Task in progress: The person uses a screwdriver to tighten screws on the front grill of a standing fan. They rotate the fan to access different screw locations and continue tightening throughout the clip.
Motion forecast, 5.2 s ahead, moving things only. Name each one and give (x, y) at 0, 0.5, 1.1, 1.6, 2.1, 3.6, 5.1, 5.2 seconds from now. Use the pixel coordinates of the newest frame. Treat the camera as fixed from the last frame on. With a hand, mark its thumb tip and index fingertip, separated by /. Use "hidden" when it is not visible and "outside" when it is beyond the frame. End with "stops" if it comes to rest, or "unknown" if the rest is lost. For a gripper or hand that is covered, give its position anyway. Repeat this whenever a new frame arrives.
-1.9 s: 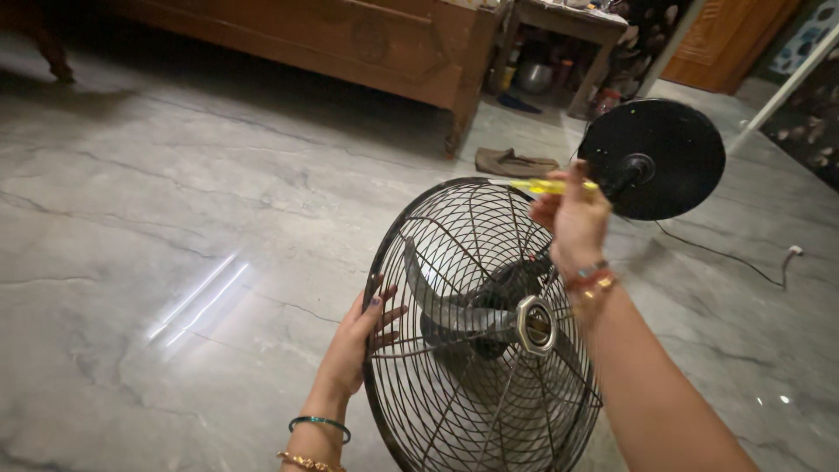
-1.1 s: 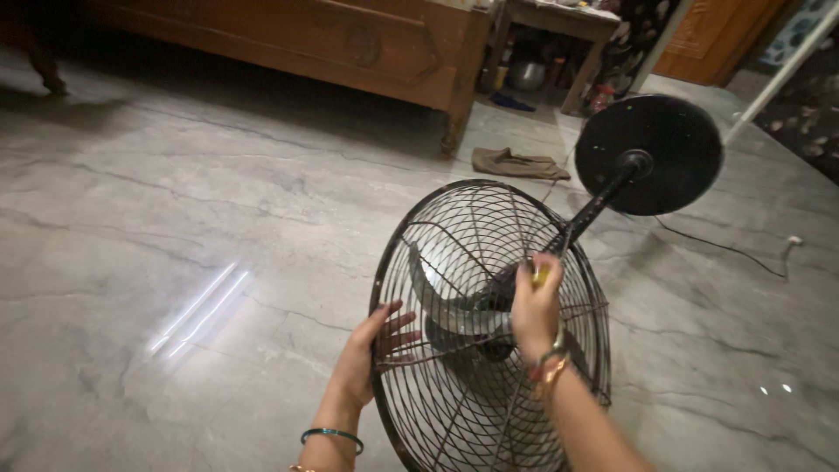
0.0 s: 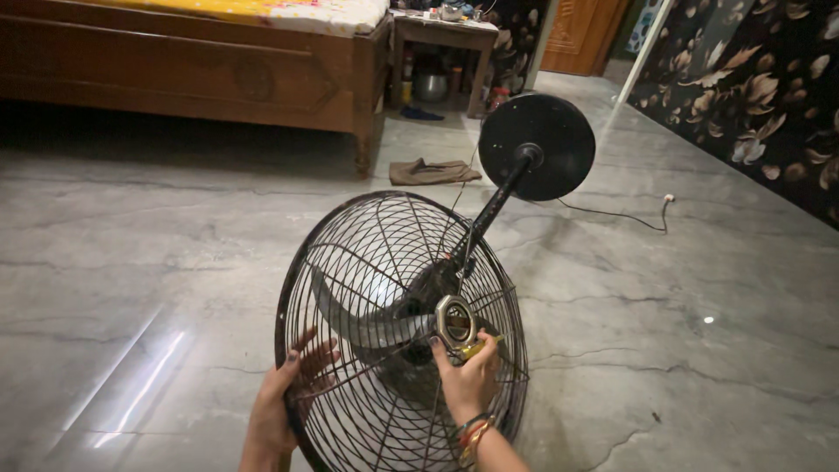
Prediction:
black pedestal fan: (430, 291) (425, 279) (434, 279) (440, 280) (439, 274) (479, 283) (467, 287) (465, 289)
yellow screwdriver: (473, 349) (472, 346) (481, 350) hidden hidden (587, 272) hidden hidden
left hand: (292, 350)/(314, 332) (296, 335)/(311, 313) (323, 339)/(332, 313) (369, 340)/(362, 311) (368, 333)/(374, 287) (475, 380)/(462, 303) (442, 454)/(448, 361) (435, 460)/(445, 367)
right hand: (434, 342)/(481, 334) (438, 336)/(483, 329) (456, 345)/(479, 336) (476, 301)/(496, 318) (480, 293)/(477, 316) (552, 238)/(564, 247) (566, 312)/(558, 310) (562, 323)/(554, 322)

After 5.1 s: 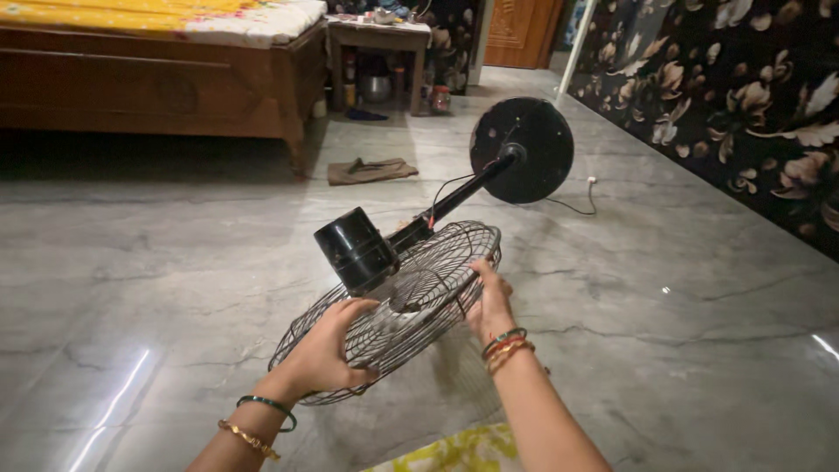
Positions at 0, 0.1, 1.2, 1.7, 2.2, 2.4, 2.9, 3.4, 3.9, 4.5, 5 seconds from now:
black pedestal fan: (400, 256) (399, 257) (389, 268) (387, 277) (386, 281) (385, 279) (389, 280) (380, 280) (385, 276) (390, 284) (399, 289)
yellow screwdriver: hidden hidden hidden hidden (470, 379) (472, 378) (479, 366) (532, 344) (517, 332) (464, 334) (310, 375)
left hand: (373, 374)/(375, 304) (368, 379)/(373, 309) (345, 412)/(358, 359) (331, 427)/(351, 374) (318, 435)/(344, 377) (317, 433)/(341, 379) (320, 429)/(346, 378) (291, 440)/(314, 388) (282, 432)/(265, 413) (262, 429)/(269, 418) (256, 421)/(260, 406)
right hand: (475, 263)/(470, 264) (473, 273)/(469, 275) (460, 340)/(452, 340) (456, 363)/(449, 365) (449, 377)/(454, 375) (450, 378)/(457, 374) (453, 378)/(461, 369) (536, 333)/(529, 336) (529, 321)/(529, 333) (478, 321)/(480, 324) (328, 361)/(323, 361)

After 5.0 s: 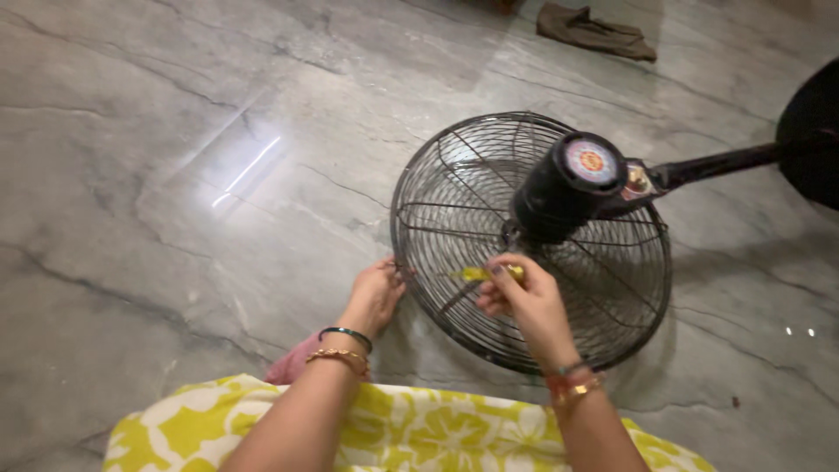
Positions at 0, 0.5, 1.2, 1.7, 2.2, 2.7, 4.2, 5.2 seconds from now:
black pedestal fan: (577, 210) (575, 199) (570, 194) (567, 194) (570, 197) (573, 199) (571, 205) (575, 206)
yellow screwdriver: (476, 274) (422, 232) (420, 236) (422, 232) (418, 238) (414, 245) hidden hidden
right hand: (500, 271)/(492, 266) (424, 228)/(424, 225) (424, 232)/(424, 228) (417, 238)/(419, 229) (400, 222)/(417, 232) (413, 228)/(422, 242) (420, 241)/(428, 235) (424, 243)/(431, 243)

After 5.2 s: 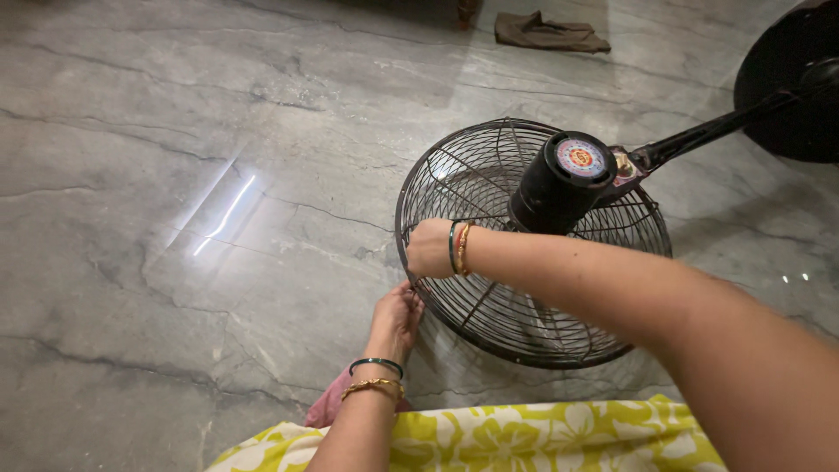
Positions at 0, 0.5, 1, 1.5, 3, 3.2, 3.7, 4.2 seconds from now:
yellow screwdriver: hidden hidden (463, 240) (482, 234) (439, 269) (431, 264) (432, 259) (422, 261)
left hand: (414, 298)/(420, 276) (405, 283)/(403, 271) (446, 257)/(452, 238) (464, 263)/(464, 243) (430, 248)/(446, 244) (424, 247)/(433, 244) (429, 246)/(437, 245) (407, 248)/(421, 244)
right hand: (429, 266)/(436, 264) (417, 254)/(435, 260) (467, 257)/(452, 237) (480, 250)/(475, 233) (454, 269)/(438, 264) (452, 273)/(451, 264) (449, 270)/(452, 264) (457, 266)/(441, 262)

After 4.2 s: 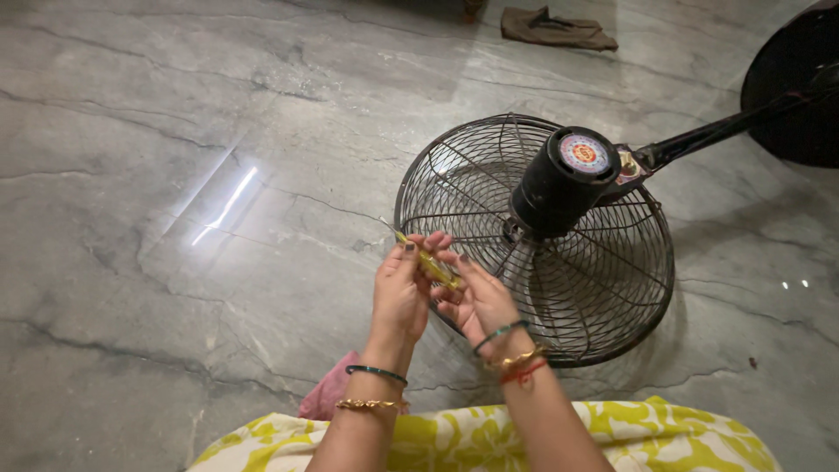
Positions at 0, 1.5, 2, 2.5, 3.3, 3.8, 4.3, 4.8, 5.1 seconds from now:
left hand: (410, 244)/(424, 241) (415, 297)/(421, 273) stops
right hand: (460, 264)/(444, 260) (425, 265)/(438, 259) (412, 271)/(412, 252) (428, 271)/(429, 270) (429, 274)/(434, 269) (429, 274)/(429, 268) (427, 279)/(432, 278) (428, 270)/(432, 270) (425, 274)/(427, 273)

